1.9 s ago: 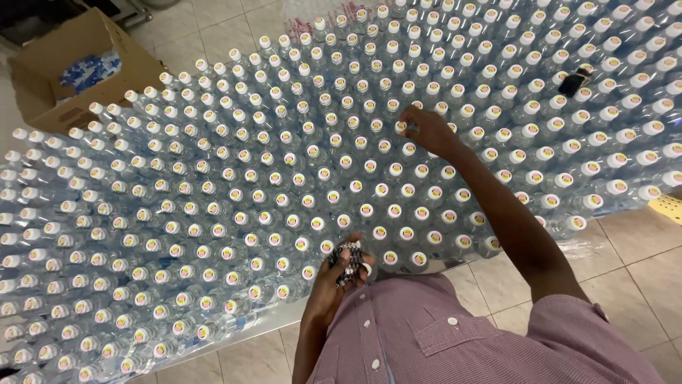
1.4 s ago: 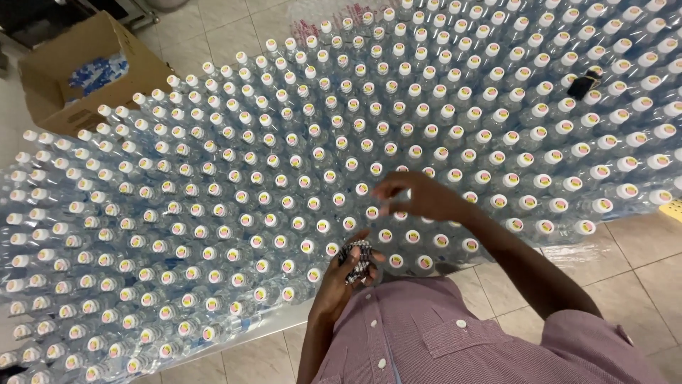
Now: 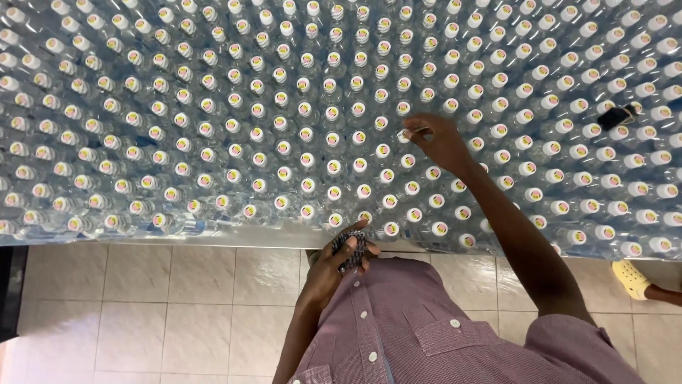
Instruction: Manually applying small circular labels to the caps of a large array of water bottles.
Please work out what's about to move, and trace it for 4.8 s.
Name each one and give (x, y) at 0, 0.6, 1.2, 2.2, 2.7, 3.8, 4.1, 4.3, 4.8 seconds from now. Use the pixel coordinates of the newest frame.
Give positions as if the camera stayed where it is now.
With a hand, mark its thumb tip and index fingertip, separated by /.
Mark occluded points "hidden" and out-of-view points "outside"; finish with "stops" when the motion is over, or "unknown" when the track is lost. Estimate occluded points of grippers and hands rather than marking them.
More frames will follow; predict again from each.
bundle of clear cap seals with black print: (351, 250) (359, 264) (347, 247) (319, 241) (318, 245) (319, 242) (321, 241) (319, 240) (326, 244)
left hand: (353, 240)/(364, 220) (360, 255)/(370, 234) (352, 236)/(364, 218) (325, 234)/(345, 218) (321, 235)/(341, 218) (322, 231)/(342, 217) (324, 231)/(344, 218) (323, 231)/(343, 216) (333, 236)/(350, 220)
right hand: (410, 134)/(405, 120) (409, 142)/(409, 111) (364, 245)/(358, 222) (358, 201)/(349, 187) (376, 142)/(367, 133) (378, 162)/(378, 147) (375, 162)/(372, 140) (375, 163)/(370, 138) (339, 237)/(334, 215)

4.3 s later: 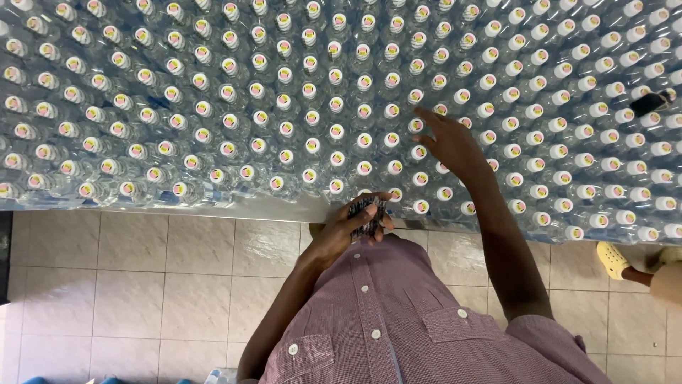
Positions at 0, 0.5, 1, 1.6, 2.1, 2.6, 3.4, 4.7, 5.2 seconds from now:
bundle of clear cap seals with black print: (365, 215) (369, 219) (357, 219) (352, 218) (357, 218) (356, 219) (358, 220) (295, 224) (320, 222)
left hand: (372, 206)/(389, 192) (380, 211)/(393, 195) (368, 209)/(380, 193) (359, 207)/(372, 191) (364, 209)/(378, 193) (363, 211)/(376, 194) (365, 213)/(378, 195) (296, 209)/(313, 195) (322, 208)/(335, 195)
right hand: (418, 137)/(414, 110) (385, 213)/(379, 190) (399, 131)/(399, 113) (393, 140)/(391, 132) (390, 147)/(385, 124) (391, 151)/(390, 123) (376, 211)/(374, 190) (359, 146)/(362, 130) (360, 164)/(358, 139)

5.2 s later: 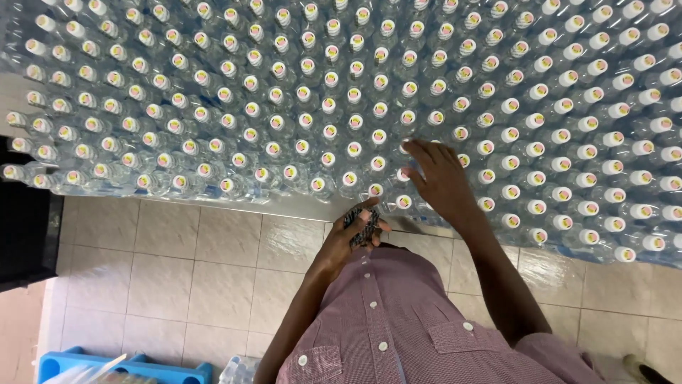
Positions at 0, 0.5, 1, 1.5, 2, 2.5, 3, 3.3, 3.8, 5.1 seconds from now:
bundle of clear cap seals with black print: (362, 226) (381, 228) (319, 211) (301, 197) (309, 192) (312, 199) (324, 207) (326, 206) (318, 202) (319, 207)
left hand: (366, 212)/(378, 200) (394, 219)/(402, 207) (329, 202)/(347, 192) (304, 181)/(327, 173) (311, 179)/(333, 172) (316, 187)/(337, 177) (334, 198)/(351, 189) (334, 199)/(351, 190) (326, 192)/(341, 179) (325, 198)/(342, 189)
right hand: (404, 170)/(404, 146) (395, 227)/(389, 205) (340, 202)/(337, 186) (375, 121)/(368, 108) (376, 140)/(374, 131) (375, 146)/(369, 128) (335, 206)/(334, 188) (344, 201)/(346, 193) (346, 171)/(345, 156) (347, 156)/(344, 129)

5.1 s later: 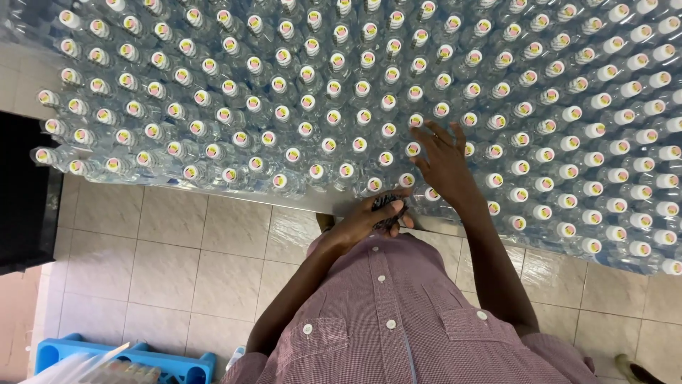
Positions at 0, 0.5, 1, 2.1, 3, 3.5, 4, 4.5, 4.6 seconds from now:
bundle of clear cap seals with black print: (388, 210) (396, 219) (397, 218) (370, 203) (375, 200) (376, 200) (397, 209) (407, 209) (402, 206)
left hand: (400, 202)/(410, 192) (411, 212)/(423, 197) (412, 216)/(422, 203) (380, 194)/(391, 182) (385, 191)/(396, 178) (388, 190)/(398, 178) (415, 204)/(422, 193) (425, 208)/(432, 195) (417, 200)/(425, 189)
right hand: (411, 157)/(412, 130) (409, 224)/(409, 200) (420, 214)/(416, 197) (415, 169)/(407, 155) (407, 187)/(401, 168) (407, 189)/(399, 166) (411, 215)/(413, 194) (437, 205)/(435, 189) (452, 185)/(452, 170)

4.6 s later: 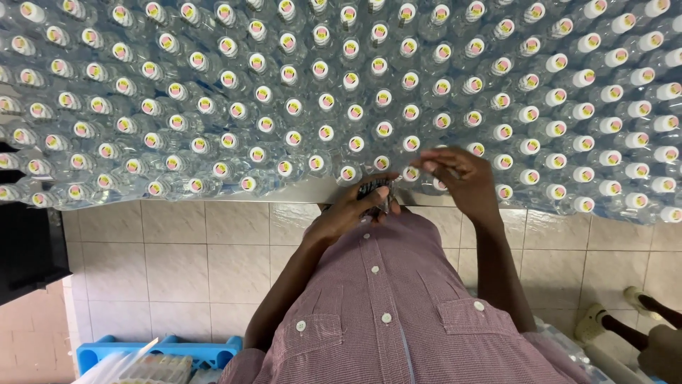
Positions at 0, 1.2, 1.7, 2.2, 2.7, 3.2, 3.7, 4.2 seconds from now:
bundle of clear cap seals with black print: (373, 196) (361, 198) (382, 208) (376, 201) (371, 199) (374, 199) (389, 208) (395, 204)
left hand: (387, 190)/(397, 174) (372, 190)/(385, 176) (398, 207)/(409, 183) (391, 200)/(399, 177) (385, 195)/(394, 177) (388, 196)/(396, 178) (403, 206)/(414, 185) (411, 204)/(422, 186)
right hand: (423, 168)/(421, 152) (415, 157)/(413, 137) (396, 219)/(398, 191) (429, 174)/(433, 161) (416, 182)/(419, 163) (411, 184)/(416, 160) (401, 220)/(406, 199) (426, 200)/(432, 189)

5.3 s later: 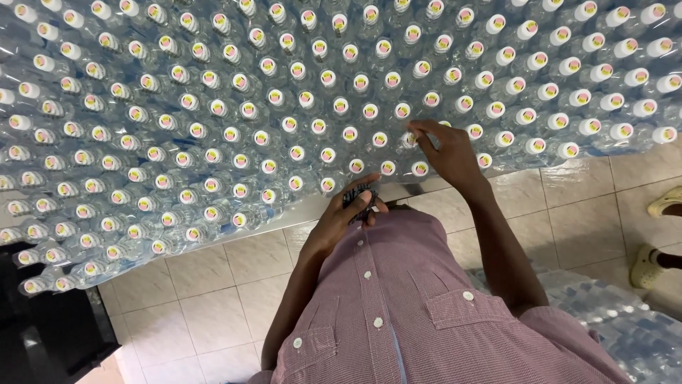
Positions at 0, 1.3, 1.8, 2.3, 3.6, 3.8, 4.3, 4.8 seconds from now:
bundle of clear cap seals with black print: (358, 199) (357, 203) (360, 202) (375, 204) (392, 202) (409, 204) (447, 209) (415, 204)
left hand: (367, 194)/(377, 176) (366, 196)/(376, 178) (369, 197)/(380, 177) (389, 199)/(399, 179) (403, 191)/(412, 176) (418, 193)/(429, 180) (462, 205)/(468, 192) (426, 199)/(434, 181)
right hand: (418, 134)/(409, 124) (417, 152)/(405, 133) (418, 154)/(404, 132) (392, 207)/(395, 194) (422, 178)/(422, 152) (431, 177)/(427, 152) (467, 208)/(468, 194) (466, 154)/(464, 140)

